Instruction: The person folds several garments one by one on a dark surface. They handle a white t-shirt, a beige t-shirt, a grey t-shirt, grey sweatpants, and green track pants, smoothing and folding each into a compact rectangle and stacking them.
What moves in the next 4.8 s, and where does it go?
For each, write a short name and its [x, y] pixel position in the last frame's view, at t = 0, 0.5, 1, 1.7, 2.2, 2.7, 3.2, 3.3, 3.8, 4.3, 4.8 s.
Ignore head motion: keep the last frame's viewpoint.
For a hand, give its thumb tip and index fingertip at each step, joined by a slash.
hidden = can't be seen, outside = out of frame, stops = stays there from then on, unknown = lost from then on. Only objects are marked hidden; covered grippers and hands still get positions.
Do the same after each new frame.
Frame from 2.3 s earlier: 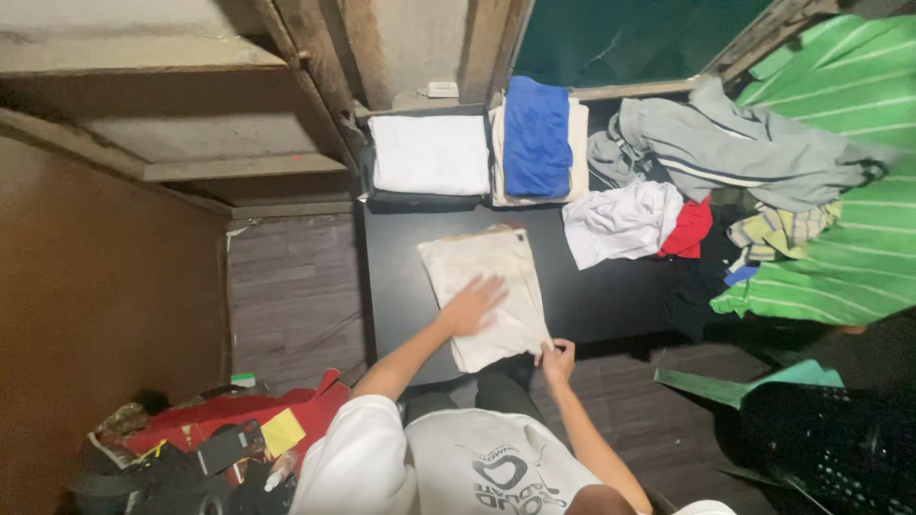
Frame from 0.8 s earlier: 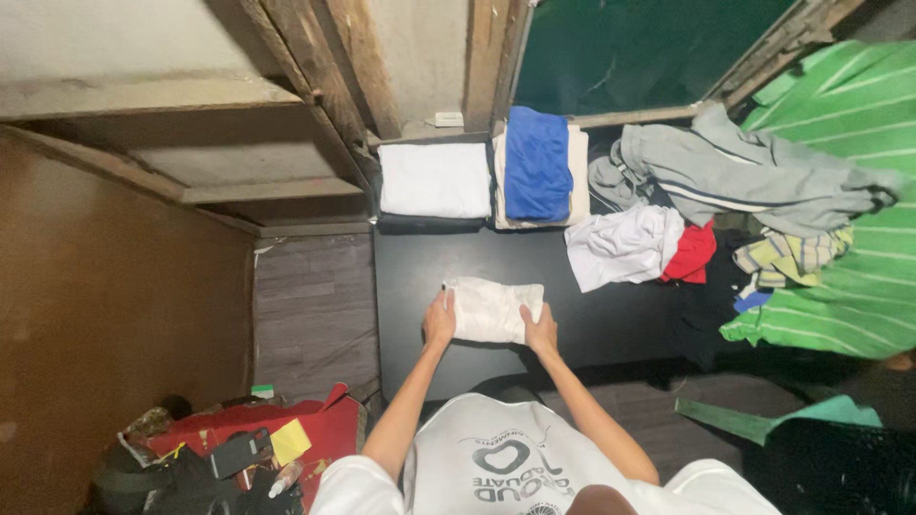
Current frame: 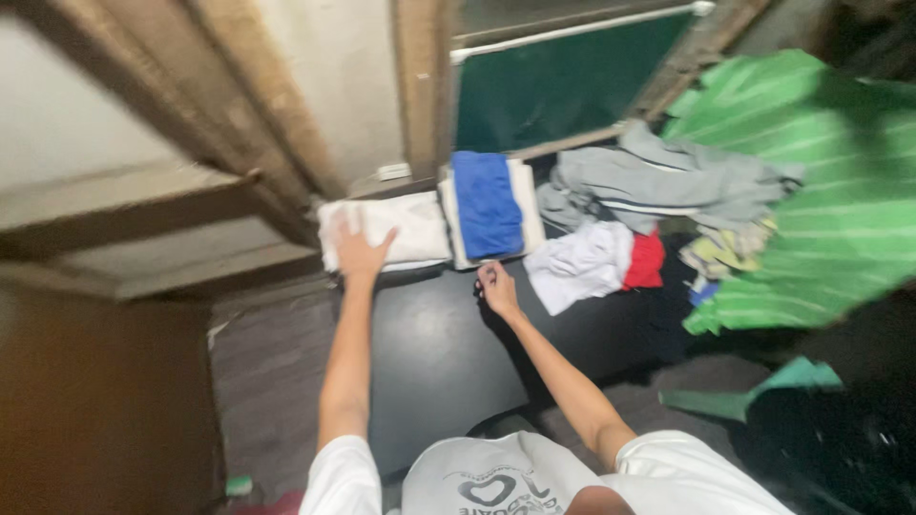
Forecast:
beige t-shirt: [386, 232] [354, 247] stops
white sleeveless shirt: [578, 263] [585, 260] [606, 273] [525, 250] [493, 293] [456, 255] [448, 283] [455, 278] [469, 260] [389, 312] [395, 285]
left hand: [397, 233]/[356, 208] [471, 230]/[453, 217] [608, 212]/[631, 231] [525, 252]/[552, 224] [388, 220]/[403, 191] [351, 197]/[351, 175] [367, 224]/[390, 194] [362, 209]/[372, 176] [363, 196]/[342, 165] [410, 208]/[402, 191] [358, 225]/[328, 183]
right hand: [478, 268]/[479, 270] [638, 234]/[642, 239] [693, 284]/[662, 275] [520, 279]/[530, 268] [548, 247]/[580, 221] [588, 157]/[570, 159] [589, 180]/[587, 166] [600, 178]/[586, 155] [600, 161]/[589, 157] [486, 243]/[483, 220] [419, 291]/[420, 265]

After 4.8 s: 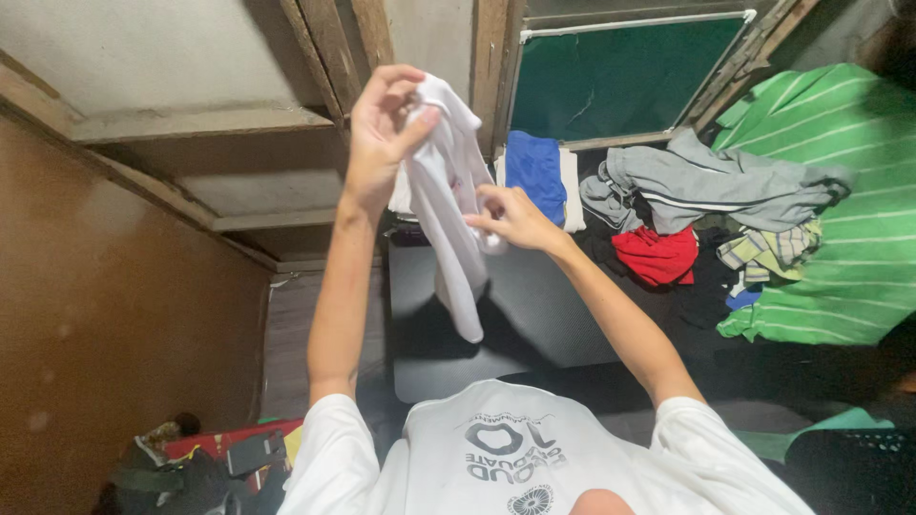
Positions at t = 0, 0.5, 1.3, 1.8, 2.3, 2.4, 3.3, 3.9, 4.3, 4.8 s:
white sleeveless shirt: [452, 200] [484, 216] [556, 299] [495, 319] [495, 318] [494, 318] [523, 220] [501, 307] [498, 343] [542, 228]
left hand: [440, 118]/[424, 80] [410, 152]/[402, 133] [451, 303]/[446, 300] [389, 348]/[384, 353] [391, 341]/[390, 346] [390, 340]/[390, 345] [357, 190]/[358, 200] [398, 356]/[396, 361] [395, 392]/[395, 396] [357, 187]/[361, 192]
right hand: [468, 223]/[473, 204] [590, 173]/[598, 156] [533, 179]/[514, 163] [463, 284]/[458, 275] [570, 362]/[579, 353] [567, 364]/[570, 364] [724, 204]/[733, 182] [619, 344]/[626, 337] [623, 388]/[619, 391] [748, 199]/[750, 194]

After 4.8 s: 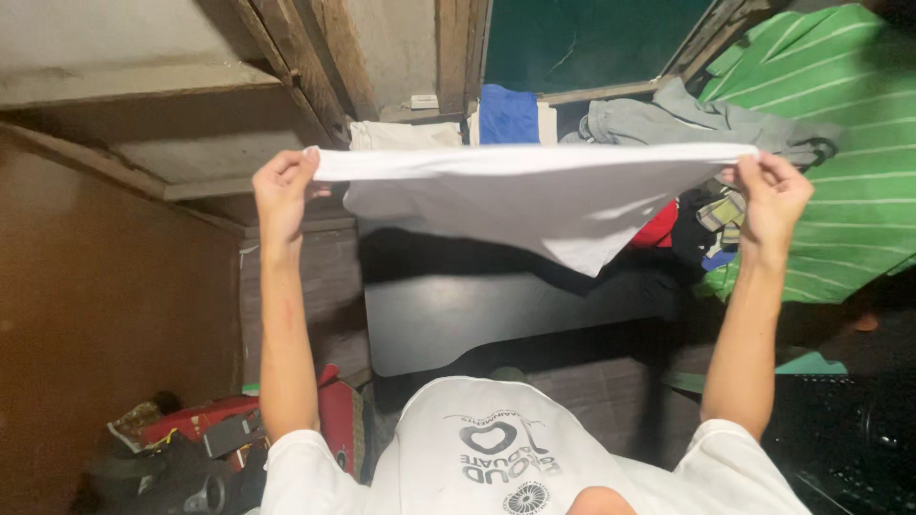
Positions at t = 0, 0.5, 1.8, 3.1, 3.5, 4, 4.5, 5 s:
white sleeveless shirt: [522, 197] [481, 248] [474, 289] [457, 302] [424, 312] [413, 314] [479, 288] [474, 288]
left hand: [312, 157]/[318, 162] [337, 292]/[339, 297] [364, 278]/[360, 279] [371, 326]/[361, 325] [373, 314]/[377, 317] [379, 333]/[358, 339] [428, 274]/[432, 263] [471, 367]/[475, 328]
right hand: [744, 159]/[748, 153] [671, 288]/[671, 284] [575, 237]/[582, 238] [522, 271]/[525, 268] [395, 364]/[394, 352] [453, 320]/[464, 314] [493, 326]/[499, 333] [526, 341]/[510, 313]

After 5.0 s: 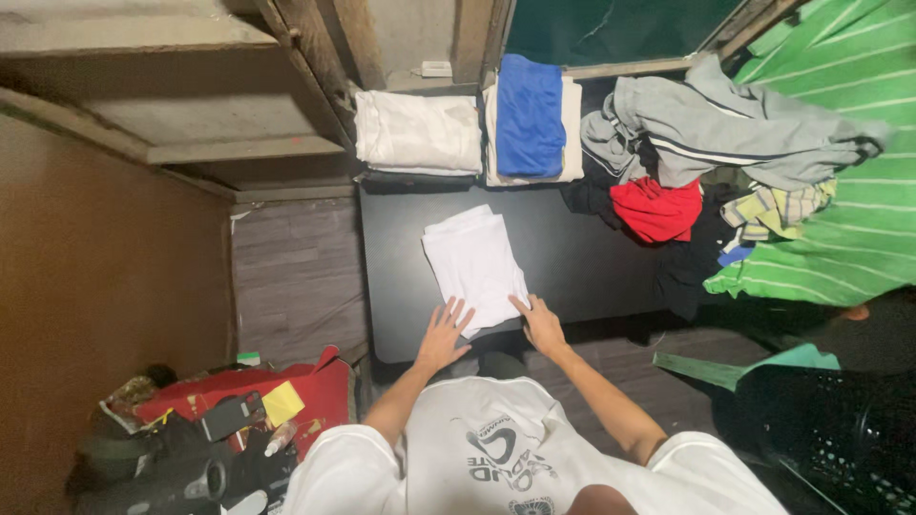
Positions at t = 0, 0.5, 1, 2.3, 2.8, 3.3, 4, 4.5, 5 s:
white sleeveless shirt: [475, 269] [480, 282] [483, 274] [443, 118] [412, 118] [400, 131] stops
grey sweatpants with side stripes: [739, 130] [739, 130] [739, 130] [739, 130] [739, 130] [739, 130] [751, 122] [768, 193] [755, 181]
left hand: [468, 350]/[474, 310] [455, 302]/[444, 291] [456, 264]/[436, 270] [398, 118]/[378, 109] [421, 118]/[416, 91] [414, 116]/[377, 79] [572, 146]/[562, 135] [724, 182]/[754, 132] [691, 106]/[691, 61]
right hand: [527, 325]/[511, 296] [511, 296]/[514, 284] [503, 256]/[523, 258] [488, 125]/[485, 118] [420, 124]/[426, 95] [478, 109]/[495, 80] [786, 135]/[809, 122] outside outside

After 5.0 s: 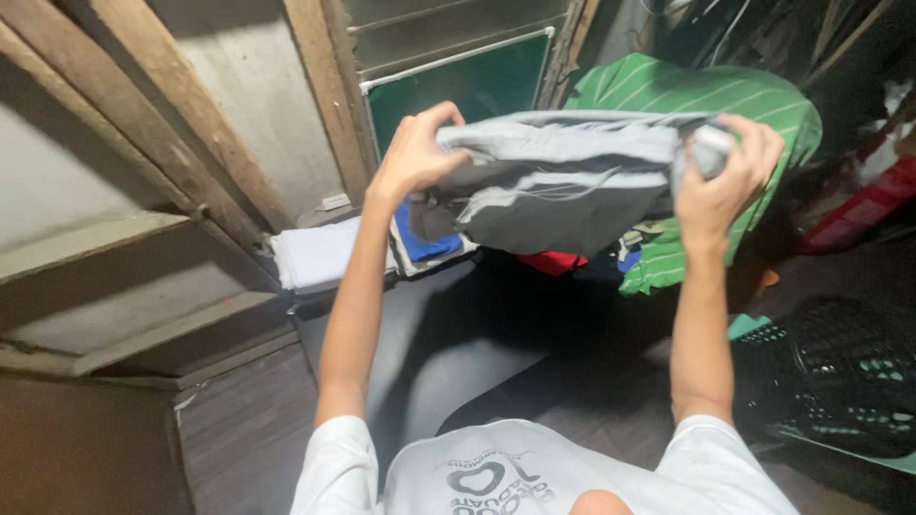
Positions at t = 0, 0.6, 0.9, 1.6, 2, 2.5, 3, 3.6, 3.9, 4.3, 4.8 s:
grey sweatpants with side stripes: [561, 186] [533, 195] [533, 190] [696, 126] [613, 181] [411, 265] [393, 320] [400, 294] [487, 266] [589, 248] [375, 299]
left hand: [467, 153]/[453, 131] [406, 112]/[416, 106] [439, 150]/[436, 136] [541, 83]/[549, 34] [444, 104]/[424, 66] [283, 202]/[271, 193] [356, 240]/[361, 222] [302, 328]/[293, 275] [383, 295]/[390, 273] [525, 313]/[530, 308] [329, 426]/[344, 420]
right hand: [686, 139]/[713, 133] [652, 178]/[674, 169] [686, 151]/[683, 132] [751, 149]/[784, 85] [737, 138]/[737, 106] [587, 119]/[571, 132] [392, 291]/[389, 280] [498, 232]/[500, 217] [609, 185]/[613, 166] [603, 103]/[623, 82] [297, 289]/[283, 278]

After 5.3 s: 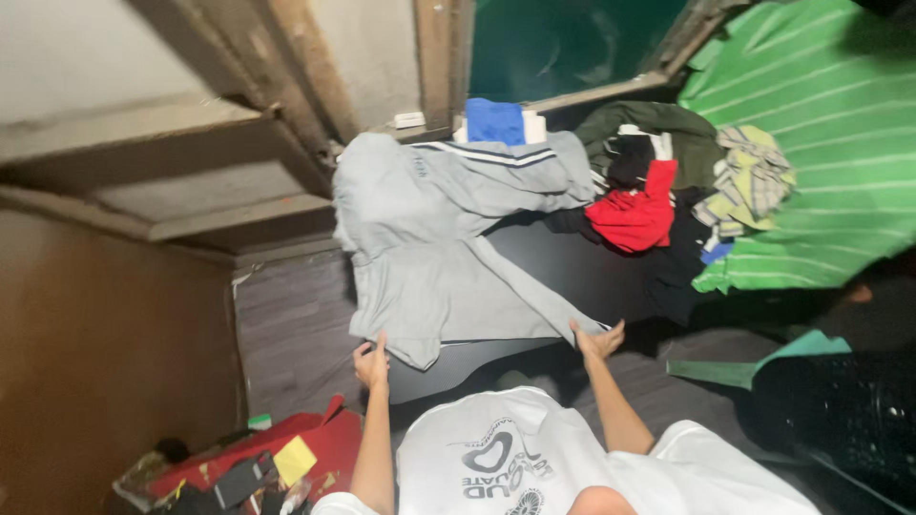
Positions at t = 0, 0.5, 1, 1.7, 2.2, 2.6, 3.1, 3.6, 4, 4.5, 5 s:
grey sweatpants with side stripes: [437, 236] [442, 233] [444, 243] [457, 243] [437, 248] [441, 239] [447, 235] [439, 239] [445, 236] [456, 242] [479, 203]
left hand: [385, 329]/[371, 341] [352, 327]/[352, 339] [347, 338]/[347, 347] [339, 350]/[338, 359] [364, 331]/[351, 353] [364, 331]/[350, 353] [367, 325]/[352, 345] [362, 327]/[350, 347] [364, 326]/[357, 342] [339, 326]/[340, 295] [337, 236]/[340, 237]
right hand: [568, 317]/[612, 311] [593, 330]/[597, 320] [659, 289]/[668, 301] [739, 251]/[729, 234] [620, 149]/[616, 148] [578, 128]/[581, 132] [600, 130]/[599, 133] [707, 180]/[701, 195] [668, 292]/[663, 296] [728, 224]/[726, 211] [711, 154]/[722, 142]

